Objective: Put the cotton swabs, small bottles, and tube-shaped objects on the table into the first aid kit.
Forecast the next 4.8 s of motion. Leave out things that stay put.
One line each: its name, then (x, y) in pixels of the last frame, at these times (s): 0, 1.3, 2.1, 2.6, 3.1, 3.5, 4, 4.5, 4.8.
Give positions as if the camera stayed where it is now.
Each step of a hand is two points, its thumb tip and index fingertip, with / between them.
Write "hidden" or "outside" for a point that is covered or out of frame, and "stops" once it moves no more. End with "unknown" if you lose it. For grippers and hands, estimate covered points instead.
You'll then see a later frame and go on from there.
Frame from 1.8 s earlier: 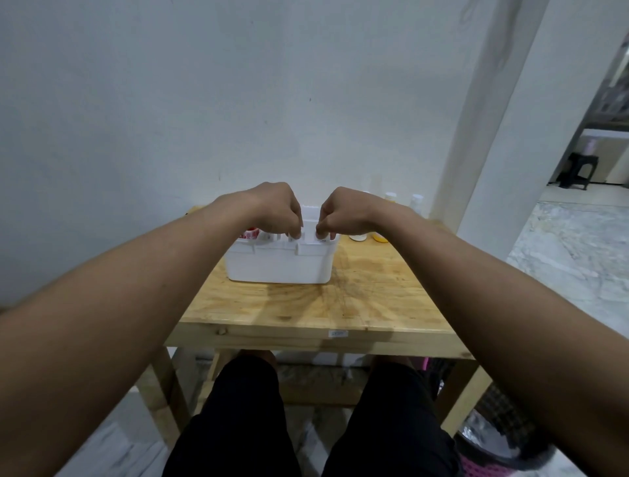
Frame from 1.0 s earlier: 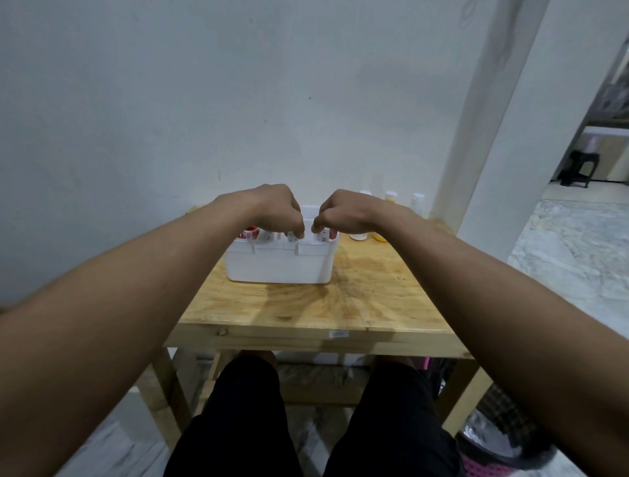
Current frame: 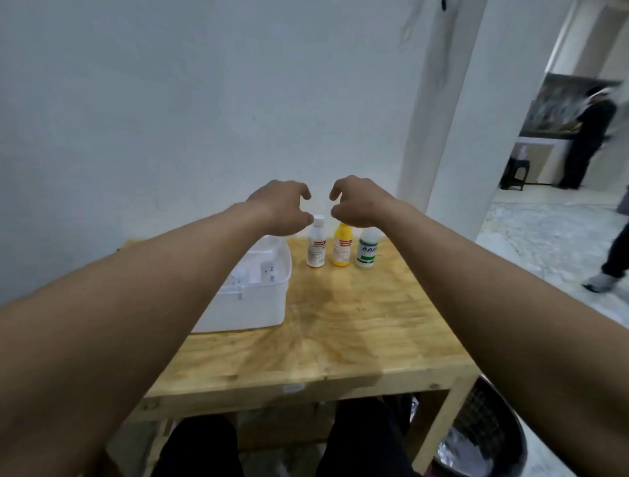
small white bottle with red-striped label: (316, 245) (298, 201) (240, 226) (236, 250) (238, 257) stops
small yellow bottle with white cap: (342, 245) (336, 212) (271, 213) (258, 247) (257, 257) (258, 259) (251, 267) stops
left hand: (312, 215)/(309, 193) (300, 173)/(298, 167) (244, 196)/(243, 186) (241, 221)/(244, 212) (245, 234)/(248, 228) (244, 239)/(248, 228) (237, 231)/(249, 221) (252, 221)/(259, 217) (235, 235)/(242, 222)
right hand: (337, 207)/(332, 196) (341, 187)/(340, 183) (276, 179)/(283, 168) (266, 220)/(271, 209) (267, 242)/(268, 229) (266, 243)/(267, 227) (271, 231)/(270, 219) (303, 217)/(295, 217) (269, 235)/(258, 235)

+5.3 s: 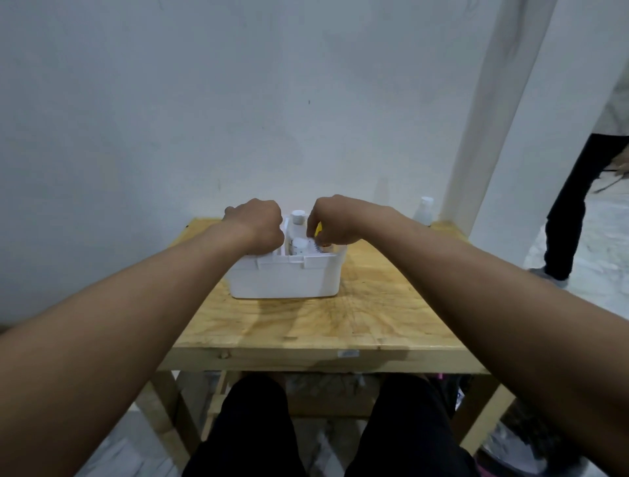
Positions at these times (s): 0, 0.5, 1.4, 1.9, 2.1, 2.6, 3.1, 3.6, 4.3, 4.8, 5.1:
small white bottle with green label: (424, 212) (424, 212) (424, 212) (424, 212) (424, 212) (424, 212) (424, 212) (424, 212) (425, 231) (408, 218) (373, 190)
white wrapped gauze roll: (313, 247) (323, 244) (317, 250) (321, 249) (323, 248) (328, 245) (330, 247) (318, 251) stops
left hand: (270, 229)/(270, 237) (268, 225)/(271, 233) (271, 226)/(282, 226) (271, 225)/(281, 227) (273, 225)/(279, 229) (279, 228)/(281, 228) (280, 227)/(283, 227) (279, 227)/(284, 224) (277, 229)/(282, 232) (277, 234)/(277, 241) (282, 248)/(280, 243)
right hand: (319, 237)/(308, 237) (326, 241)/(321, 231) (313, 238)/(323, 245) (315, 244)/(325, 252) (323, 237)/(329, 244) (329, 233)/(327, 237) (330, 228)/(328, 237) (350, 204)/(342, 213) (421, 210)/(420, 205) (403, 197)/(405, 188) (368, 159)/(370, 153)

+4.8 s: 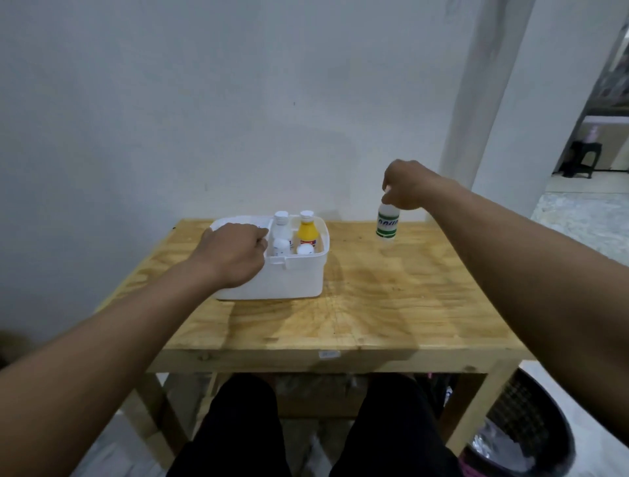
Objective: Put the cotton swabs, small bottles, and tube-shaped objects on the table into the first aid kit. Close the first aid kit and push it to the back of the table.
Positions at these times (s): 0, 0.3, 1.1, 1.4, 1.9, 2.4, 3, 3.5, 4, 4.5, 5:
white first aid kit with clear lid and red latch: (269, 268) (269, 268) (269, 268) (269, 268) (269, 268) (269, 268) (269, 268) (266, 264) (265, 258) (259, 257) (257, 267)
small white bottle with green label: (388, 218) (350, 190) (291, 229) (296, 242) (296, 243) (297, 238) (297, 238) (297, 238) (297, 238) (297, 238) hidden
left hand: (258, 235)/(259, 242) (261, 249)/(261, 244) (270, 269)/(266, 233) (269, 272)/(266, 234) (266, 273)/(264, 234) (246, 228)/(253, 206) (232, 201)/(229, 217) (220, 211)/(220, 217) (214, 171)/(221, 181) (191, 144)/(212, 172) (242, 211)/(242, 216)
right hand: (386, 197)/(388, 189) (347, 160)/(350, 154) (293, 206)/(291, 199) (300, 225)/(298, 226) (298, 231)/(294, 228) (315, 187)/(307, 199) (306, 192)/(320, 209) (316, 207)/(315, 216) (311, 159)/(320, 182) (319, 144)/(313, 180) (282, 217)/(304, 209)

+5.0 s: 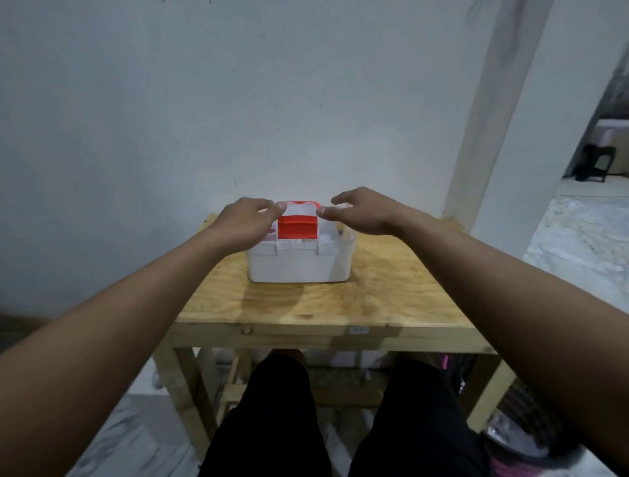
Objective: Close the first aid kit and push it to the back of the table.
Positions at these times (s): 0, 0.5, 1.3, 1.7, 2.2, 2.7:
white first aid kit with clear lid and red latch: (299, 248) (299, 248) (298, 244) (318, 229) (345, 201) (345, 200)
small yellow bottle with white cap: hidden hidden (341, 227) (358, 220) (377, 199) (375, 199)
small white bottle with green label: hidden hidden (328, 224) (347, 214) hidden hidden
left hand: (283, 200)/(280, 205) (287, 249)/(269, 202) (283, 265)/(249, 212) (301, 248)/(281, 202) (330, 219)/(310, 184) (330, 215)/(306, 181)
right hand: (318, 206)/(334, 200) (307, 248)/(330, 202) (325, 263)/(355, 204) (344, 249)/(368, 195) (364, 220)/(385, 175) (363, 218)/(383, 178)

